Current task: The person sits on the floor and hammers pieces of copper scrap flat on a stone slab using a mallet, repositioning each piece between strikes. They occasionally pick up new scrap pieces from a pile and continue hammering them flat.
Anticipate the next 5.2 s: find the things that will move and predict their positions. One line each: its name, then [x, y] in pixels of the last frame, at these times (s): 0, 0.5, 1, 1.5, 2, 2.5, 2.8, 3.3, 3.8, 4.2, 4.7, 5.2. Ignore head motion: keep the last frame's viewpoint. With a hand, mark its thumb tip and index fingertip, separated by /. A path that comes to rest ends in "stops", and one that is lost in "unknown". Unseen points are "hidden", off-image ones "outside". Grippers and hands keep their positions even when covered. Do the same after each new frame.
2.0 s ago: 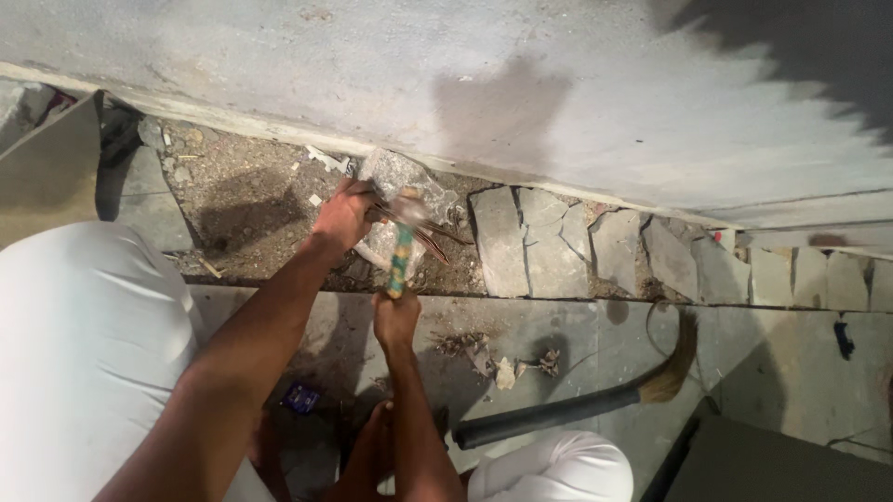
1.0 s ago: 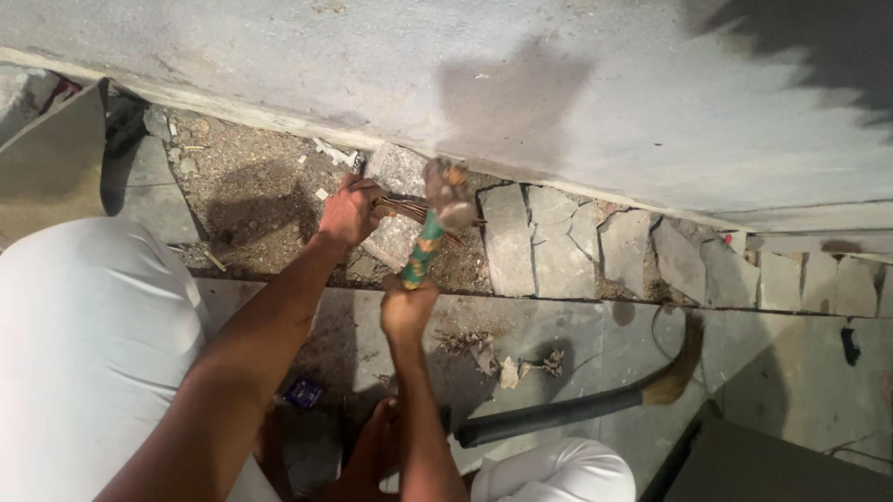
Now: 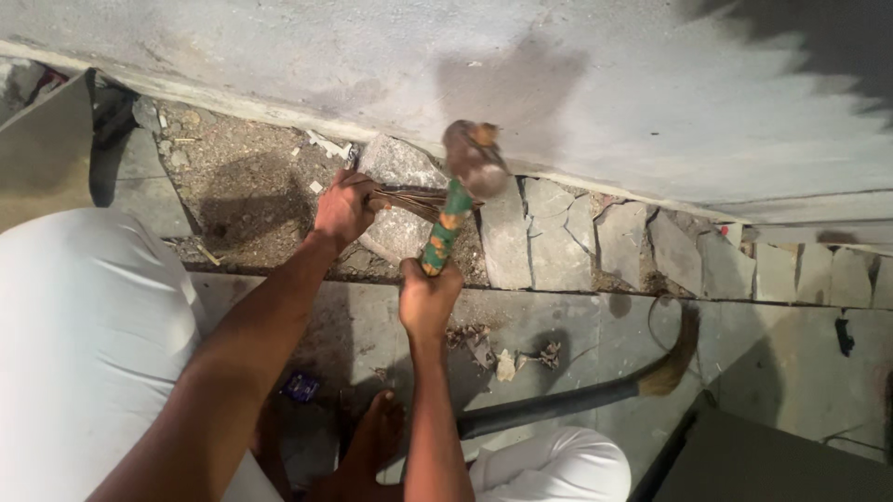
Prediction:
hammer with green and orange handle: [459, 195] [430, 204] [401, 211] [397, 220] [457, 218] [476, 203] [406, 212] [443, 222] [495, 229] [489, 232] [512, 209] [452, 234]
bundle of copper wire scrap: [405, 199] [402, 197] [419, 200] [420, 199] [402, 198] [407, 198] [421, 201] [414, 198] [427, 151] [394, 181] [381, 195] [389, 195]
left hand: [383, 203]/[377, 193] [380, 202]/[375, 191] [380, 203]/[375, 191] [381, 203]/[379, 190] [384, 206]/[376, 192] [384, 206]/[376, 192] [378, 204]/[376, 196] [396, 200]/[396, 186] [446, 165]/[444, 144] [393, 204]/[392, 164] [380, 219]/[388, 180] [393, 216]/[389, 189]
right hand: [403, 270]/[409, 277] [396, 280]/[397, 284] [380, 280]/[381, 283] [381, 279]/[380, 286] [398, 273]/[402, 274] [411, 275]/[415, 279] [386, 276]/[386, 274] [411, 285]/[412, 287] [442, 279]/[443, 284] [437, 281]/[435, 286] [447, 266]/[448, 275] [415, 277]/[408, 285]

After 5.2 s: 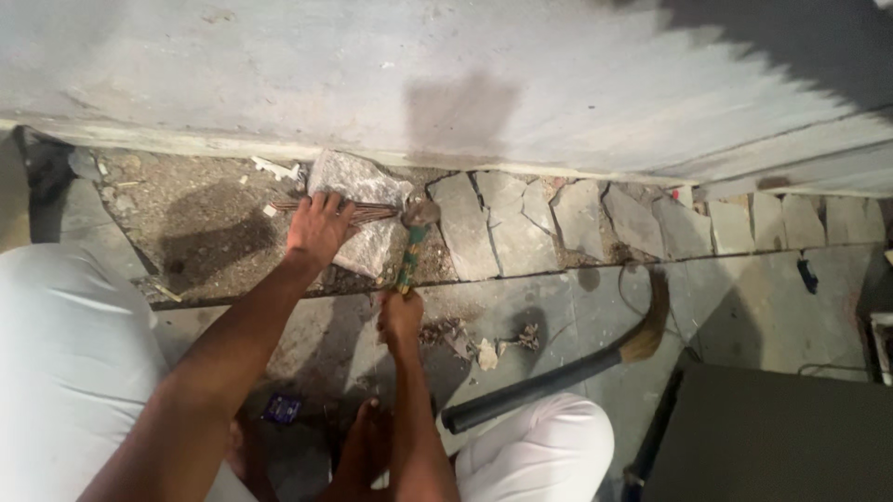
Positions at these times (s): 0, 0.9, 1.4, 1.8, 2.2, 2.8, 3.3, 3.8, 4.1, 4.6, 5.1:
hammer with green and orange handle: [414, 237] [483, 214] [427, 239] [614, 276] [423, 238] [402, 233] [417, 258] [422, 237] [473, 193] [390, 223] [477, 228]
left hand: [356, 231]/[348, 205] [346, 230]/[349, 200] [357, 231]/[350, 199] [347, 230]/[350, 199] [352, 234]/[346, 205] [354, 234]/[348, 200] [341, 235]/[324, 193] [349, 225]/[334, 187] [341, 229]/[323, 178] [342, 234]/[321, 188] [344, 234]/[326, 191]
right hand: [385, 285]/[380, 294] [432, 266]/[439, 270] [393, 288]/[393, 294] [485, 263]/[489, 260] [388, 280]/[382, 290] [394, 264]/[389, 268] [385, 297]/[377, 305] [391, 295]/[385, 296] [420, 269]/[429, 275] [372, 285]/[366, 288] [404, 251]/[411, 253]

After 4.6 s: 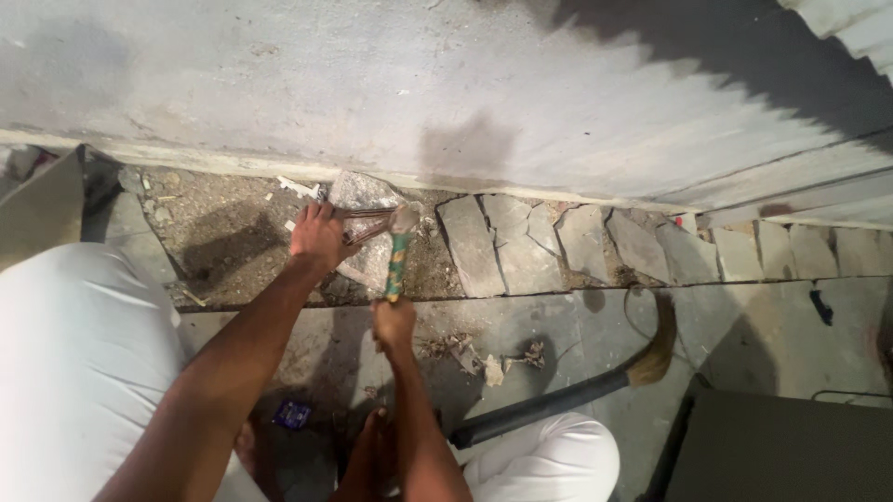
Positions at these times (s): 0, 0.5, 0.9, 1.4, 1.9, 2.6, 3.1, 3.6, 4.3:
hammer with green and orange handle: [400, 243] [484, 246] [431, 217] [396, 249] [566, 283] [584, 273] [470, 228] [387, 260] [389, 247]
bundle of copper wire scrap: [357, 223] [367, 224] [373, 226] [365, 231] [373, 235] [377, 237] [364, 233] [357, 237] [358, 238]
left hand: [355, 252]/[337, 209] [357, 252]/[342, 212] [359, 256]/[348, 213] [361, 262]/[349, 214] [364, 263]/[354, 215] [364, 265]/[356, 218] [351, 260]/[341, 223] [351, 264]/[342, 223] [359, 268]/[334, 217]
right hand: [382, 301]/[376, 305] [414, 267]/[420, 269] [399, 276]/[401, 278] [375, 298]/[375, 301] [452, 257]/[457, 261] [474, 265]/[487, 269] [423, 276]/[427, 285] [367, 308]/[370, 310] [374, 291]/[372, 299]

